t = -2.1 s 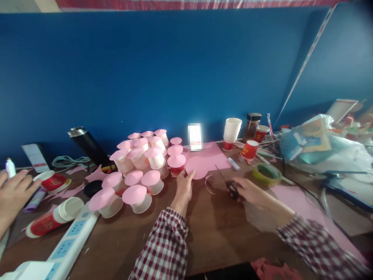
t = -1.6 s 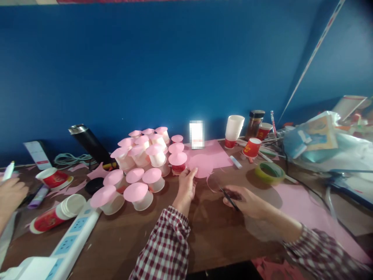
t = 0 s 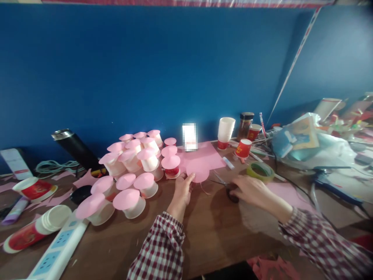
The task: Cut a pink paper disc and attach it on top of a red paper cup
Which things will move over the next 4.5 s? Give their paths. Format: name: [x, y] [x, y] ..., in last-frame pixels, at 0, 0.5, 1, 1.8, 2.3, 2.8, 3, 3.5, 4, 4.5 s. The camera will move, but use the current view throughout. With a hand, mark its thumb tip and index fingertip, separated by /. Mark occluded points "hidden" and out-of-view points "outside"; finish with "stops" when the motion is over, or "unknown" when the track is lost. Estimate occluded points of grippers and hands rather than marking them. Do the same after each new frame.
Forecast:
pink paper disc: [198, 171] [210, 179] [204, 177] [200, 196] [200, 195] [197, 191] [196, 192] stops
white glue stick: [228, 163] [228, 163] [228, 163] [230, 161] [214, 183] [196, 195] [195, 195] [200, 194] [195, 198] [195, 199]
left hand: [197, 172]/[194, 170] [208, 178]/[201, 171] [206, 180]/[203, 180] [189, 198]/[192, 190] [194, 199]/[196, 197] [190, 198]/[195, 194] stops
right hand: [233, 190]/[234, 188] [214, 182]/[213, 184] [208, 198]/[206, 192] [232, 162]/[232, 158] [218, 178]/[218, 182] [200, 198]/[195, 196] [200, 198]/[195, 194] [206, 192]/[205, 188] [203, 199]/[201, 196] [203, 200]/[201, 197]

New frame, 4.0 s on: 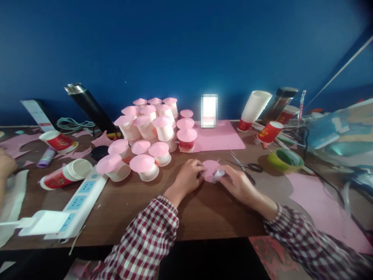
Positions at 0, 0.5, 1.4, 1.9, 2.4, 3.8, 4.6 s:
pink paper disc: [210, 170] [211, 171] [210, 169] [213, 169] [219, 149] stops
white glue stick: [219, 173] [220, 174] [261, 146] [289, 150] stops
left hand: [203, 174]/[209, 171] [203, 173]/[209, 171] [204, 175]/[202, 162] [204, 171]/[206, 158] [219, 154]/[215, 151] [221, 155]/[217, 152] [224, 158]/[218, 152]
right hand: [219, 176]/[217, 172] [219, 177]/[216, 174] [255, 147]/[261, 147] [235, 155]/[233, 153] [228, 150]/[230, 156] [222, 154]/[222, 157] [222, 156]/[220, 150]

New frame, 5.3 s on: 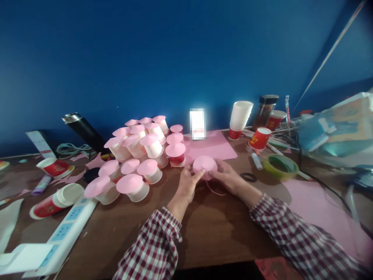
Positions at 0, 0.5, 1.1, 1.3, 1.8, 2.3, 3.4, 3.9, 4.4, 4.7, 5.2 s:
pink paper disc: [205, 166] [204, 168] [203, 168] [202, 171] [205, 185] [198, 174] [197, 177] [191, 174] [197, 185] stops
black-handled scissors: [245, 176] [245, 176] [245, 176] [245, 176] [245, 176] [245, 176] [229, 174] [217, 169] [216, 183] stops
left hand: [207, 169]/[199, 161] [206, 168]/[196, 160] [205, 168]/[196, 159] [206, 168]/[201, 160] [211, 186]/[208, 174] [201, 172]/[200, 167] [199, 170]/[200, 168] [193, 168]/[194, 166] [200, 178]/[203, 174] stops
right hand: [208, 172]/[206, 162] [205, 175]/[203, 163] [209, 169]/[210, 160] [210, 172]/[210, 160] [210, 178]/[208, 162] [240, 170]/[237, 165] [238, 181]/[227, 173] [215, 176]/[210, 169] [219, 189]/[214, 194] stops

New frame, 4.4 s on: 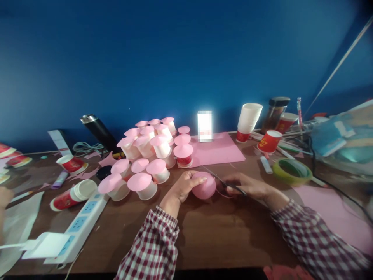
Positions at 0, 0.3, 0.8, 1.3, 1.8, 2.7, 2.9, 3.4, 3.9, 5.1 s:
pink paper disc: [205, 186] [205, 186] [204, 187] [204, 187] [204, 188] [207, 182] [208, 181] [215, 178] [219, 176] [220, 178]
black-handled scissors: [225, 184] [224, 185] [224, 185] [224, 185] [224, 185] [244, 160] [244, 157] [238, 163] stops
left hand: [208, 179]/[211, 175] [209, 179]/[211, 176] [209, 180]/[211, 177] [210, 180]/[211, 178] [210, 181]/[211, 179] [207, 176]/[207, 173] [208, 176]/[206, 170] [214, 174]/[208, 165] [218, 171]/[211, 161] [210, 170]/[204, 165]
right hand: [228, 190]/[223, 196] [227, 191]/[224, 197] [226, 192]/[224, 197] [226, 191]/[228, 197] [225, 192]/[228, 198] [244, 166]/[249, 160] [246, 166]/[251, 154] [248, 163]/[245, 164] [257, 172]/[253, 169] unknown

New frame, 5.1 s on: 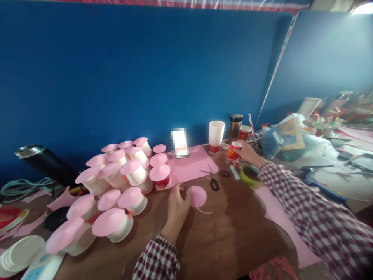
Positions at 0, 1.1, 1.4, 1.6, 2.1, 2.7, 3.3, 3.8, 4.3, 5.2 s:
red paper cup with white rim: [217, 127] [217, 128] [217, 126] [219, 108] [186, 197] [178, 191] [178, 195] [172, 194] [170, 194] [174, 197]
left hand: [189, 188]/[183, 183] [189, 191]/[185, 185] [189, 190]/[186, 187] [188, 190]/[186, 186] [192, 197]/[181, 185] [167, 186]/[176, 182] [169, 189]/[179, 185] [163, 189]/[174, 184] [160, 189]/[171, 183] [165, 190]/[175, 184]

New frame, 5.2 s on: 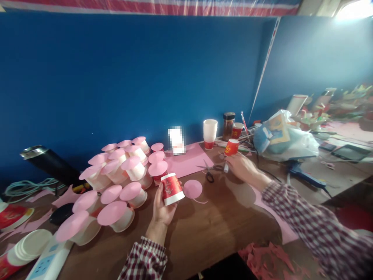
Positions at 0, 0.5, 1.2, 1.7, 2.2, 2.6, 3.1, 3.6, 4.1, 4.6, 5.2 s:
red paper cup with white rim: [172, 189] [173, 189] [175, 188] [176, 186] [179, 182] [181, 182] stops
white pen with red end: hidden hidden [256, 152] [206, 182] [206, 187] [205, 187] [207, 184] [202, 188] [204, 188] [202, 192] [204, 185]
left hand: [164, 183]/[173, 178] [165, 183]/[172, 176] [166, 181]/[175, 177] [167, 180]/[172, 178] [172, 176]/[177, 175] [176, 176]/[180, 178] stops
right hand: [227, 163]/[225, 162] [236, 151]/[238, 152] [255, 157]/[253, 153] [197, 183]/[196, 176] [199, 189]/[196, 187] [197, 189]/[194, 188] [198, 186]/[195, 184] [195, 190]/[192, 188] [195, 190]/[192, 188] [193, 193]/[190, 193] [196, 187]/[193, 186]

